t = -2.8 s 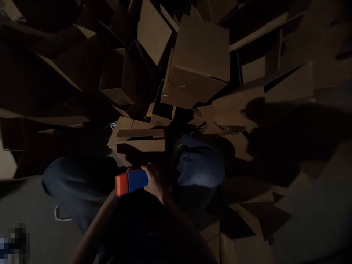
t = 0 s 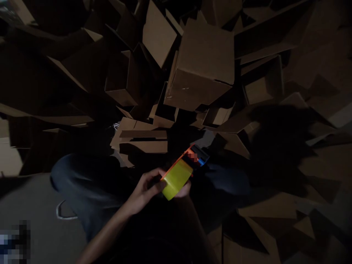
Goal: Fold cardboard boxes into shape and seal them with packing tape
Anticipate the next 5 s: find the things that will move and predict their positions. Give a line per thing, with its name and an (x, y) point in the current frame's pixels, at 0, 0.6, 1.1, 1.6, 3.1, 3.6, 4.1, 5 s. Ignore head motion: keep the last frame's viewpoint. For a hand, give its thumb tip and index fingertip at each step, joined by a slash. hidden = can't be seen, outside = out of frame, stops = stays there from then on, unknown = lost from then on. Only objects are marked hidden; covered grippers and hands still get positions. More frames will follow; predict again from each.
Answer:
orange and blue tape dispenser with yellowish tape roll: (184, 172) (184, 176) (181, 176) (179, 173) (178, 174) (175, 172) (174, 169) (175, 168)
left hand: (167, 180)/(169, 182) (164, 184)/(166, 189) (163, 183)/(160, 190) (160, 183)/(161, 187) (162, 184)/(158, 190) (163, 179)/(156, 186) (162, 178)/(158, 184) (165, 179)/(160, 183)

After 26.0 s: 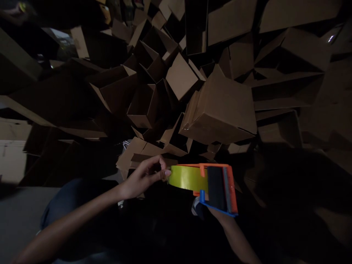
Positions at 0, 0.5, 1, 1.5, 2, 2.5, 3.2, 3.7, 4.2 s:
orange and blue tape dispenser with yellowish tape roll: (206, 186) (205, 188) (205, 196) (202, 197) (203, 199) (204, 200) (204, 198) (198, 198) (197, 196)
left hand: (171, 172)/(166, 174) (168, 173)/(159, 175) (173, 176)/(158, 176) (175, 180)/(156, 175) (172, 174)/(155, 172) (170, 168)/(162, 167) (174, 176)/(173, 163) (174, 177)/(172, 173) (175, 174)/(171, 172)

